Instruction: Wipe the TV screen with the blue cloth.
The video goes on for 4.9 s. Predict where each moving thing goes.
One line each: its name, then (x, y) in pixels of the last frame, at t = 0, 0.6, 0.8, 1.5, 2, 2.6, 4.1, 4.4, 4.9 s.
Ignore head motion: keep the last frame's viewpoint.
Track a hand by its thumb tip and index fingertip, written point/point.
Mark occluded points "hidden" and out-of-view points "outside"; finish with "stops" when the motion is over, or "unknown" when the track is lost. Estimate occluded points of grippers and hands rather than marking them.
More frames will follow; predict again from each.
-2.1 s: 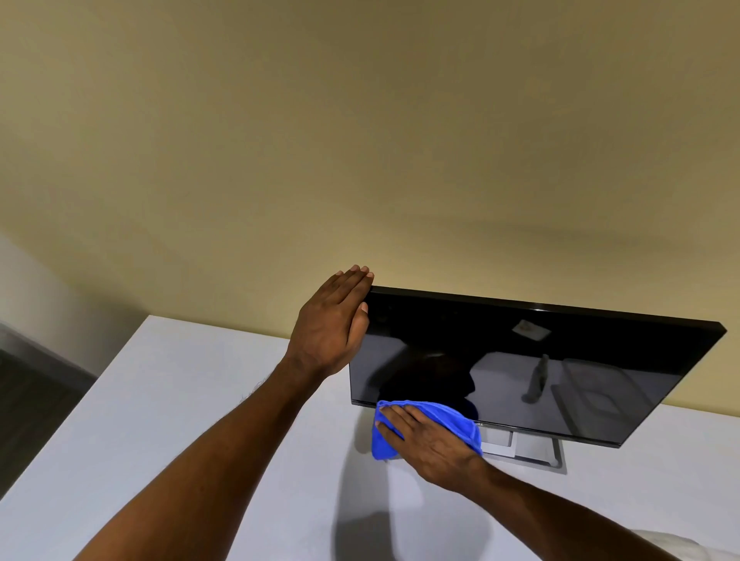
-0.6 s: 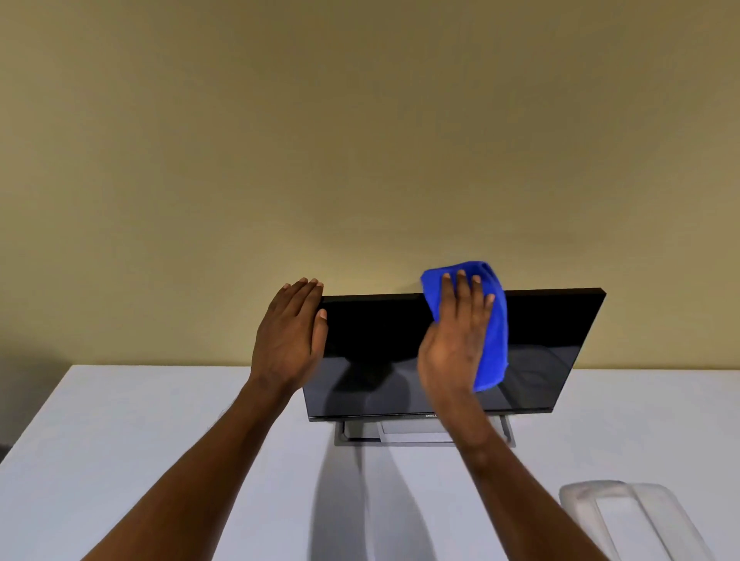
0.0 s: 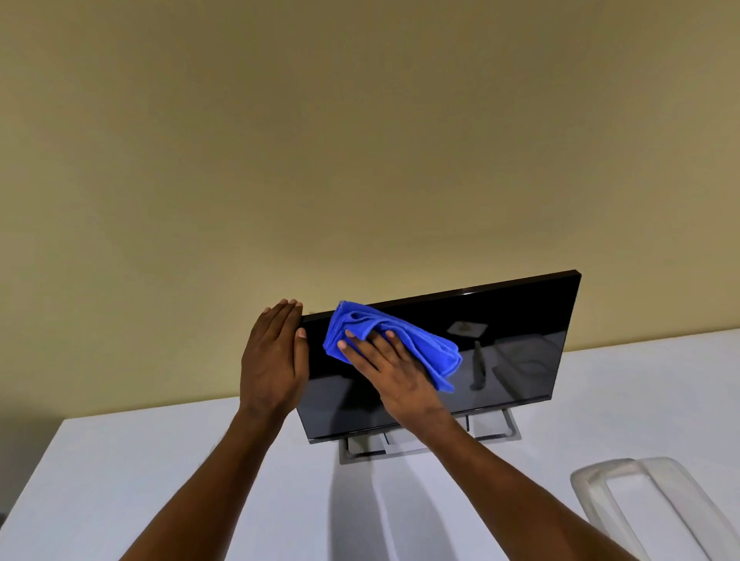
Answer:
blue cloth: (395, 344) (526, 319) (523, 311) (398, 360) (527, 335) (440, 353) (543, 361) (508, 394) (332, 444)
left hand: (294, 329)/(293, 307) (301, 332)/(288, 303) (311, 327)/(301, 296) (307, 326)/(304, 307) stops
right hand: (395, 370)/(350, 336) (510, 335)/(509, 290) (503, 326)/(507, 280) (382, 382)/(350, 344) (512, 358)/(512, 303) (397, 362)/(420, 316) (515, 369)/(555, 333) (483, 388)/(532, 380) (364, 395)/(397, 405)

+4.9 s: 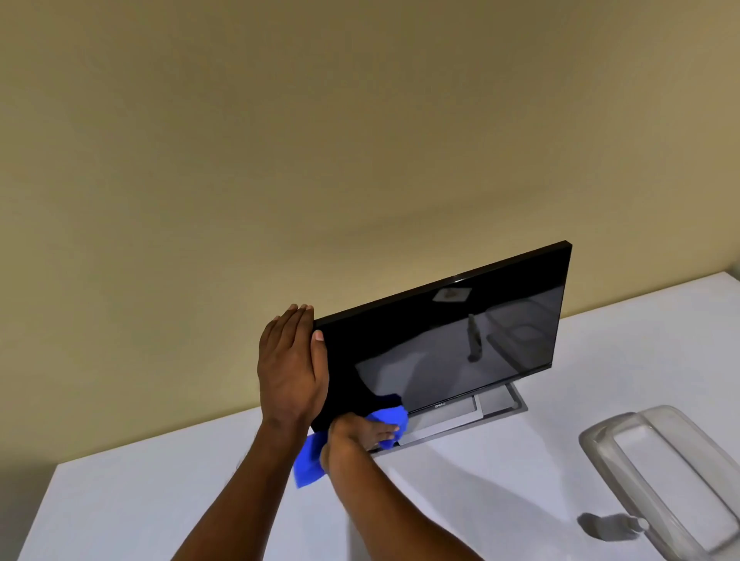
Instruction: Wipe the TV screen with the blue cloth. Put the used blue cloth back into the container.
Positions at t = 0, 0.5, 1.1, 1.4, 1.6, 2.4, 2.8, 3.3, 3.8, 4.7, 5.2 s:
blue cloth: (347, 443) (387, 391) (516, 312) (542, 290) (495, 303) (502, 276) (546, 267) (647, 356) (734, 466) (685, 466) (687, 487)
left hand: (308, 332)/(303, 313) (307, 335)/(303, 314) (308, 333)/(303, 313) (309, 332)/(305, 313) (310, 333)/(305, 314) (311, 333)/(306, 313) (312, 333)/(304, 315) (318, 331)/(299, 306) (352, 340)/(325, 305) (532, 510)/(500, 469) (567, 555)/(534, 514)
right hand: (372, 389)/(405, 394) (405, 393)/(411, 394) (529, 286)/(552, 275) (510, 309)/(542, 250) (469, 316)/(472, 256) (513, 296)/(487, 256) (565, 289)/(537, 239) (674, 344)/(650, 321) outside/(702, 429) (707, 487)/(669, 466) (704, 507)/(678, 499)

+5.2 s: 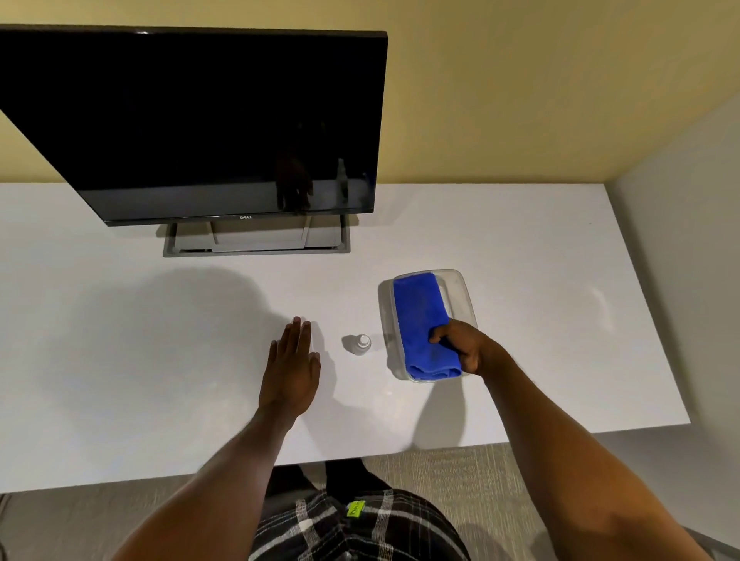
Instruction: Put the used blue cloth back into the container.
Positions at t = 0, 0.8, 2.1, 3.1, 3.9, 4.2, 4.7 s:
small clear spray bottle: (361, 344) (361, 344) (361, 344) (361, 344) (360, 332) (414, 318) (468, 341)
left hand: (311, 353)/(303, 324) (317, 364)/(306, 328) (316, 372)/(306, 326) (317, 371)/(306, 326) (332, 371)/(306, 329) stops
right hand: (429, 342)/(417, 334) (421, 367)/(420, 363) (429, 343)/(434, 339) (367, 356)/(373, 321) (351, 334)/(358, 315) (406, 325)/(415, 308) (463, 351)/(468, 335)

